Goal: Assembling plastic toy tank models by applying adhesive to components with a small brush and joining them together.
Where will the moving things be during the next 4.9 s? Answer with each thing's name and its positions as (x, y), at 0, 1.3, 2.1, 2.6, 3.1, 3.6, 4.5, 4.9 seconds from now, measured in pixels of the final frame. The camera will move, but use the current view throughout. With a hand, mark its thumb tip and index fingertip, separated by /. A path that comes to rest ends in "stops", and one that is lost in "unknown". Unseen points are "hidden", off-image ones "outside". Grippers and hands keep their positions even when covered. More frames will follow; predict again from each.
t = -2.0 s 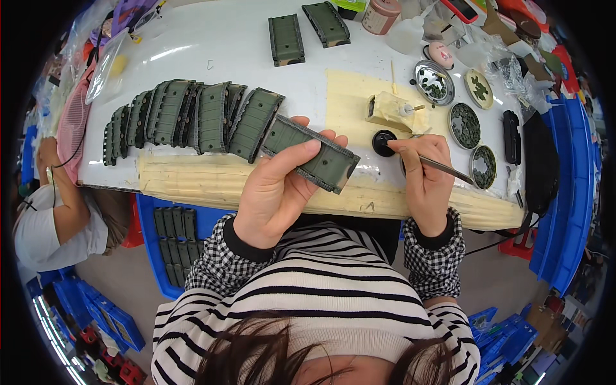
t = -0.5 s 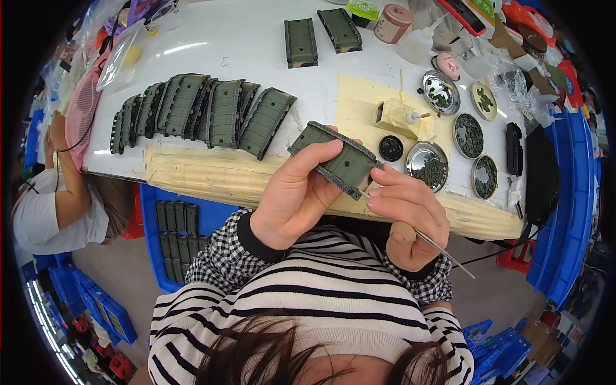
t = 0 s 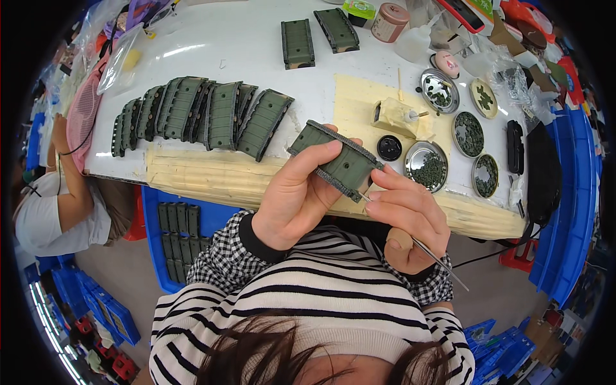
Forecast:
green toy tank hull: (336, 161) (342, 107) (349, 117) (347, 132) (354, 139) (353, 136) (359, 125) (357, 124)
metal tweezers: (419, 243) (459, 218) (440, 209) (451, 241) (440, 237) (438, 233) (470, 231) (453, 221)
left hand: (327, 144)/(336, 127) (295, 93)/(360, 108) (305, 103)/(364, 121) (317, 127)/(329, 81) (331, 140)/(332, 80) (330, 135)/(332, 80) (304, 114)/(355, 105) (316, 112)/(374, 122)
right hand: (368, 236)/(367, 203) (463, 224)/(439, 172) (428, 186)/(414, 171) (410, 226)/(414, 189) (401, 219)/(399, 189) (402, 214)/(395, 188) (471, 230)/(448, 175) (439, 199)/(421, 157)

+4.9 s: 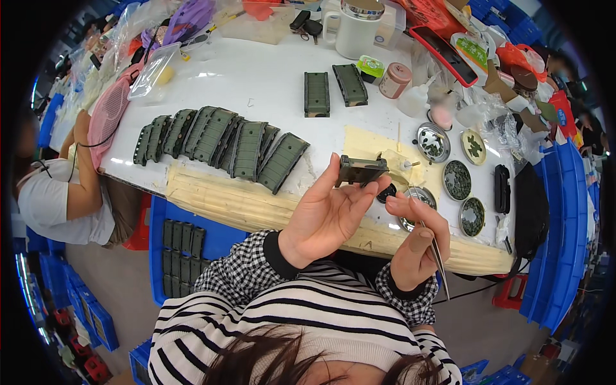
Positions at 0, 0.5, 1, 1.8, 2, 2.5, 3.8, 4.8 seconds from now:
green toy tank hull: (361, 170) (373, 195) (362, 234) (352, 212) (349, 209) (345, 207) (350, 209) (354, 217)
metal tweezers: (434, 248) (415, 228) (475, 218) (464, 174) (465, 173) (488, 182) (406, 241) (397, 255)
left hand: (329, 157)/(375, 169) (344, 196)/(356, 171) (359, 255)/(379, 221) (354, 227)/(363, 188) (352, 223)/(359, 184) (350, 216)/(350, 164) (351, 214)/(347, 165) (351, 225)/(356, 178)
right hand: (423, 230)/(410, 198) (362, 214)/(414, 206) (465, 194)/(467, 182) (458, 172)/(463, 168) (458, 172)/(463, 169) (481, 175)/(479, 164) (386, 206)/(394, 194) (388, 219)/(384, 198)

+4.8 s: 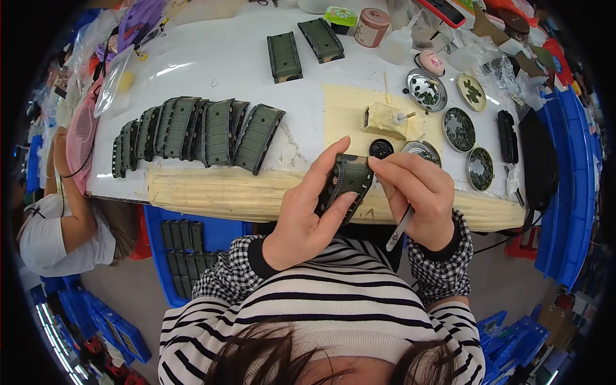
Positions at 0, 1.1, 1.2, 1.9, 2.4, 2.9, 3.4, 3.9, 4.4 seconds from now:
metal tweezers: (402, 224) (480, 186) (497, 184) (481, 166) (508, 181) (416, 218) (392, 239) (388, 220) (375, 235)
left hand: (346, 196)/(342, 141) (348, 187)/(340, 138) (348, 186)/(338, 137) (347, 192)/(336, 138) (345, 188)/(358, 183) (346, 179)/(364, 182) (347, 183)/(358, 159) (348, 200)/(347, 139) (343, 202)/(349, 141)
right hand: (387, 183)/(379, 160) (464, 168)/(469, 160) (486, 169)/(490, 163) (476, 167)/(483, 167) (488, 166)/(492, 166) (361, 191)/(362, 177) (373, 187)/(376, 174) (364, 168)/(368, 158) (365, 181)/(361, 162)

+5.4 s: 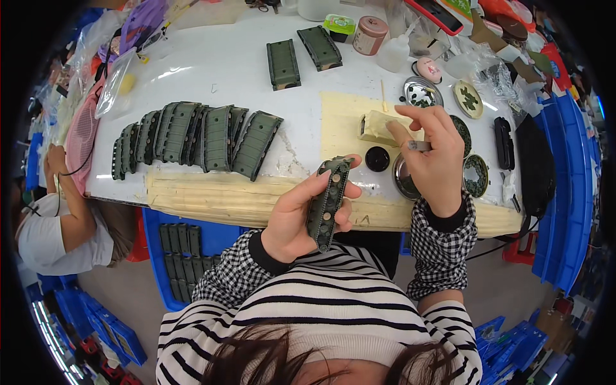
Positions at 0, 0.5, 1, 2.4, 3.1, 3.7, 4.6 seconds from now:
metal tweezers: (419, 146) (455, 194) (441, 189) (431, 197) (437, 148) (433, 151) (398, 245)
thin glue applicator stick: (408, 140) (409, 151) (381, 159) (373, 168) (407, 118) (402, 120) (396, 118)
left hand: (321, 173)/(352, 157) (323, 175)/(362, 162) (323, 177)/(362, 168) (347, 206)/(336, 143) (301, 165)/(357, 170) (310, 169)/(360, 179) (320, 169)/(360, 189)
right hand: (403, 124)/(403, 113) (412, 151)/(405, 143) (398, 153)/(388, 147) (387, 160)/(381, 155) (417, 117)/(421, 107) (411, 120)/(414, 110) (368, 207)/(369, 185)

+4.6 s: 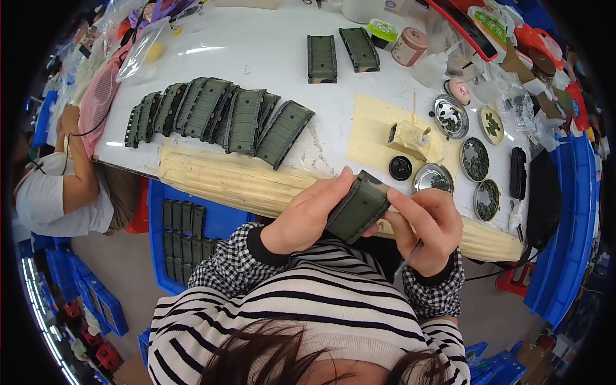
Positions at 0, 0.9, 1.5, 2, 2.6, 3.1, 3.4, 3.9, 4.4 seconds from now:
green toy tank hull: (357, 207) (329, 149) (316, 150) stops
green toy tank hull: (321, 59) (321, 59) (321, 59) (309, 30) (325, 162) (349, 173) (347, 173) (352, 181) (360, 193)
metal tweezers: (411, 255) (444, 240) (462, 242) (471, 212) (466, 198) (467, 200) (467, 199) (462, 224) (408, 250)
left hand: (347, 169)/(380, 195) (339, 163)/(323, 121) (322, 61)/(310, 19) (307, 30)/(295, 1) (341, 182)/(337, 142) (349, 174)/(336, 119) (343, 171)/(333, 117) (351, 176)/(364, 173) (353, 176)/(367, 194)
right hand: (386, 213)/(393, 193) (425, 197)/(427, 189) (498, 264)/(447, 197) (458, 198)/(461, 184) (446, 185)/(445, 180) (450, 185)/(448, 181) (450, 185)/(447, 182) (437, 206)/(432, 191) (364, 234)/(377, 199)

